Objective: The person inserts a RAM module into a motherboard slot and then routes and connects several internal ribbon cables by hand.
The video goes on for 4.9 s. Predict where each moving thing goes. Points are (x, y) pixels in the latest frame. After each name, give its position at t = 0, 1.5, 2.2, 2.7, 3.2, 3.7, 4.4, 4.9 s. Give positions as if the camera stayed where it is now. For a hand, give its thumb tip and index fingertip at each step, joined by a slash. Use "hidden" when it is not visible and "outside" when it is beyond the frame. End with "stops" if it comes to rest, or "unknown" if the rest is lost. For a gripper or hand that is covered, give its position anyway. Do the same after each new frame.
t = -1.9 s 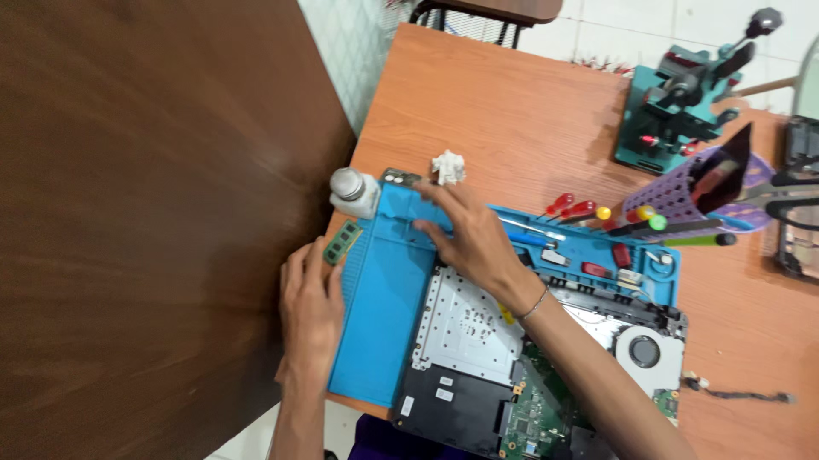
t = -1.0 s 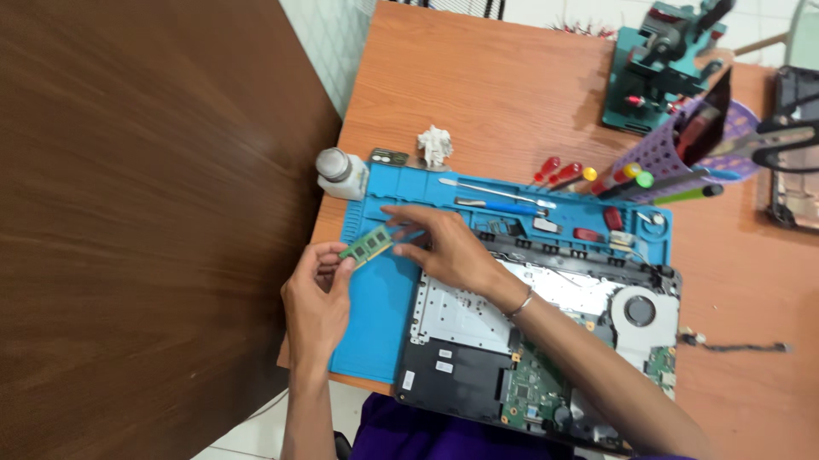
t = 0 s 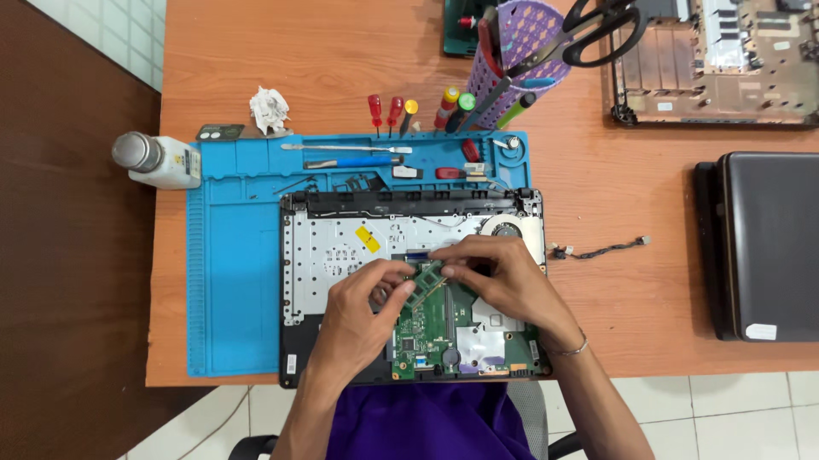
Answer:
green RAM module: (426, 282) (435, 310) (438, 309) (438, 309) (438, 311) (437, 309) stops
left hand: (411, 286)/(410, 270) (425, 310)/(422, 284) (431, 305)/(427, 284) (432, 307)/(432, 284) (429, 322)/(431, 285) (431, 299)/(423, 288) (425, 281)/(422, 283) (420, 283)/(418, 283)
right hand: (444, 273)/(434, 255) (457, 340)/(450, 289) (454, 342)/(448, 287) (453, 342)/(445, 288) (453, 341)/(445, 293) (455, 344)/(449, 285) (454, 346)/(450, 281) (450, 360)/(447, 337)

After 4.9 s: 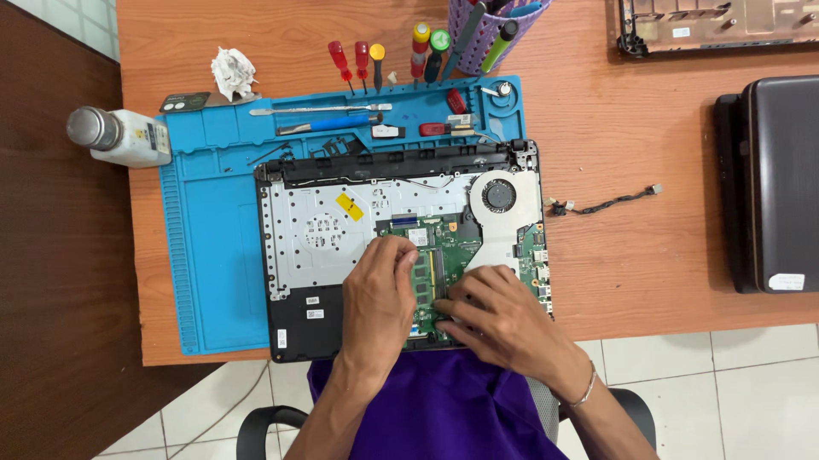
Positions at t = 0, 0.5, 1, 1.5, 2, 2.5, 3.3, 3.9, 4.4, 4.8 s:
left hand: (408, 253)/(406, 253) (417, 273)/(412, 249) (420, 275)/(409, 257) (426, 306)/(419, 263) (424, 313)/(420, 253) (424, 307)/(424, 254) (418, 305)/(402, 272) (423, 294)/(407, 276) (420, 282)/(411, 259) (417, 281)/(407, 271)
right hand: (444, 330)/(440, 307) (432, 352)/(442, 306) (438, 344)/(448, 313) (440, 337)/(438, 291) (441, 328)/(442, 280) (441, 317)/(439, 282) (438, 313)/(438, 281) (442, 316)/(439, 294) (442, 313)/(437, 288) (451, 308)/(447, 280)

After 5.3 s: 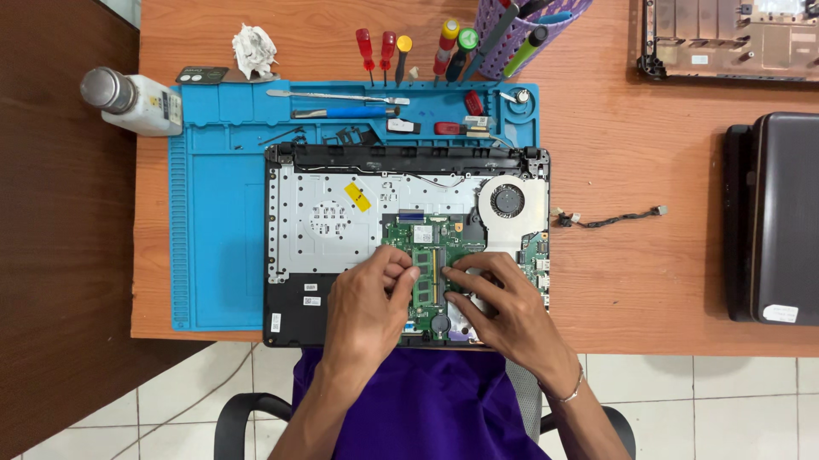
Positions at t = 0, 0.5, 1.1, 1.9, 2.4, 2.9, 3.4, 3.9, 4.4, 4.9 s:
left hand: (414, 271)/(406, 270) (415, 267)/(409, 251) stops
right hand: (448, 300)/(443, 273) (448, 287)/(442, 251) (447, 271)/(443, 244) (446, 276)/(443, 246) (445, 277)/(445, 246) (444, 278)/(443, 247) (444, 279)/(442, 247) (444, 284)/(441, 249) (441, 314)/(439, 257) (437, 315)/(439, 250)

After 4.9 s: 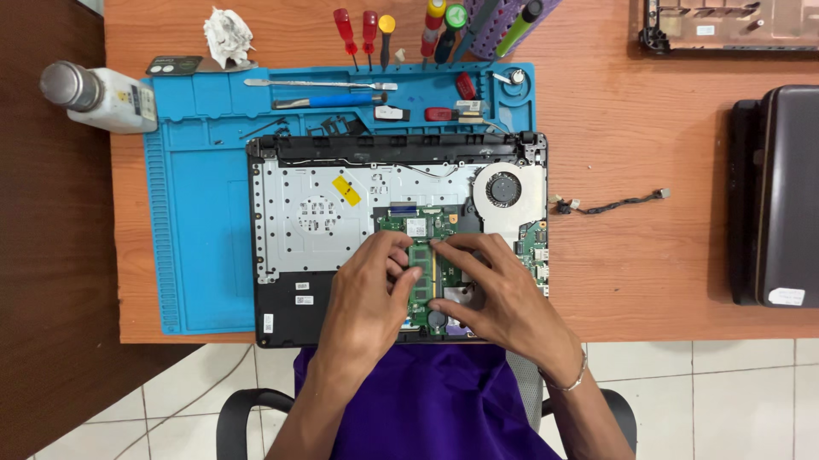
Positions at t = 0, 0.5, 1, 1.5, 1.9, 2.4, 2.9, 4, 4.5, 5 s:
left hand: (418, 273)/(406, 246) (418, 270)/(405, 241) (422, 270)/(410, 247) (423, 275)/(412, 249) (423, 272)/(408, 251) (415, 262)/(407, 247) (412, 259)/(412, 246) (407, 248)/(410, 245) stops
right hand: (433, 310)/(433, 243) (432, 305)/(434, 251) (432, 300)/(433, 258) (433, 295)/(430, 252) (432, 297)/(436, 245) (435, 292)/(435, 243) (437, 288)/(434, 246) (431, 294)/(439, 257) (426, 322)/(427, 304) (419, 338)/(426, 304)

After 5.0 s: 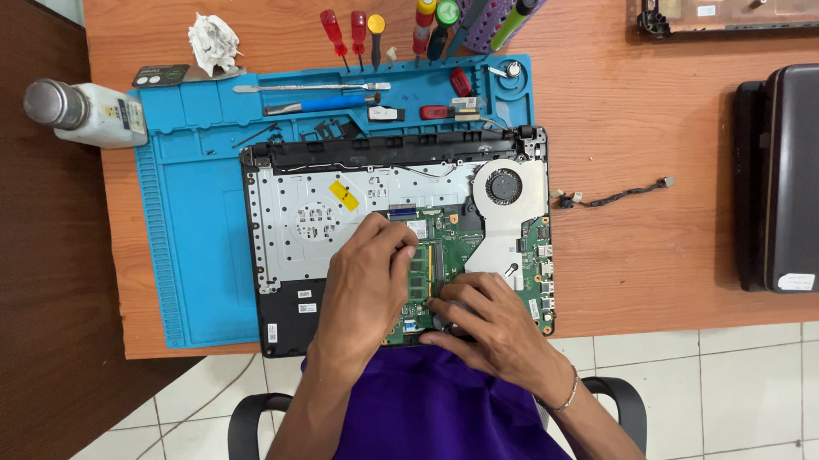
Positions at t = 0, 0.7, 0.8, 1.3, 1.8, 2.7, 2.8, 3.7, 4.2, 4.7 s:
green RAM module: (418, 272) (422, 274) (422, 273) (380, 271) (388, 275) (385, 274) (385, 275) (384, 277) (388, 274) (417, 274)
left hand: (407, 245)/(409, 245) (415, 250)/(409, 249) (413, 252)/(406, 249) (359, 250)/(358, 244) (368, 253)/(367, 246) (366, 251)/(364, 245) (367, 251)/(365, 245) (366, 253)/(363, 247) (367, 254)/(366, 246) (401, 247)/(406, 242)
right hand: (425, 339)/(431, 304) (430, 343)/(439, 310) (437, 312)/(437, 287) (430, 257)/(444, 243) (431, 258)/(444, 241) (442, 344)/(426, 302) (440, 340)/(425, 303) (442, 341)/(443, 311) (442, 338)/(430, 299) (442, 337)/(431, 304)

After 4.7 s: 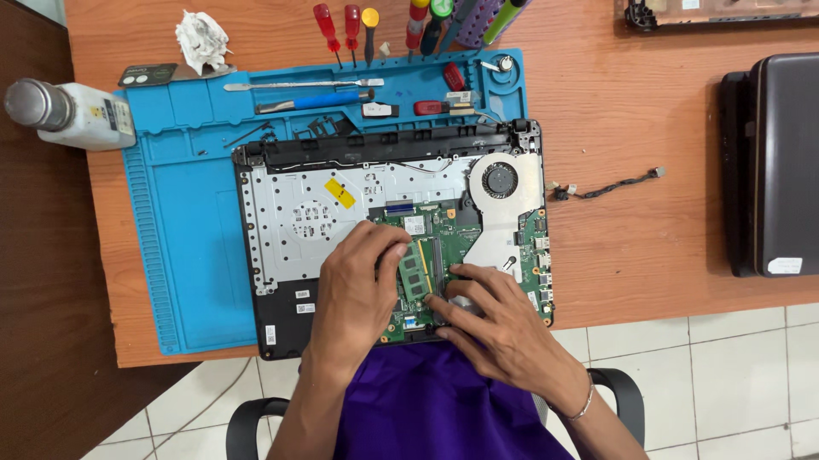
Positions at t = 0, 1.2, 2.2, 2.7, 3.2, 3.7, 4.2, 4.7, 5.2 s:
left hand: (398, 244)/(403, 239) (406, 262)/(411, 245) (408, 269)/(411, 253) (417, 275)/(416, 250) (419, 275)/(415, 250) (420, 275)/(415, 250) (415, 275)/(414, 252) (415, 275)/(413, 256) (416, 275)/(413, 249)
right hand: (441, 334)/(430, 301) (442, 282)/(434, 243) (440, 280)/(427, 250) (439, 280)/(431, 251) (445, 280)/(428, 253) (442, 284)/(425, 257) (441, 281)/(428, 252) stops

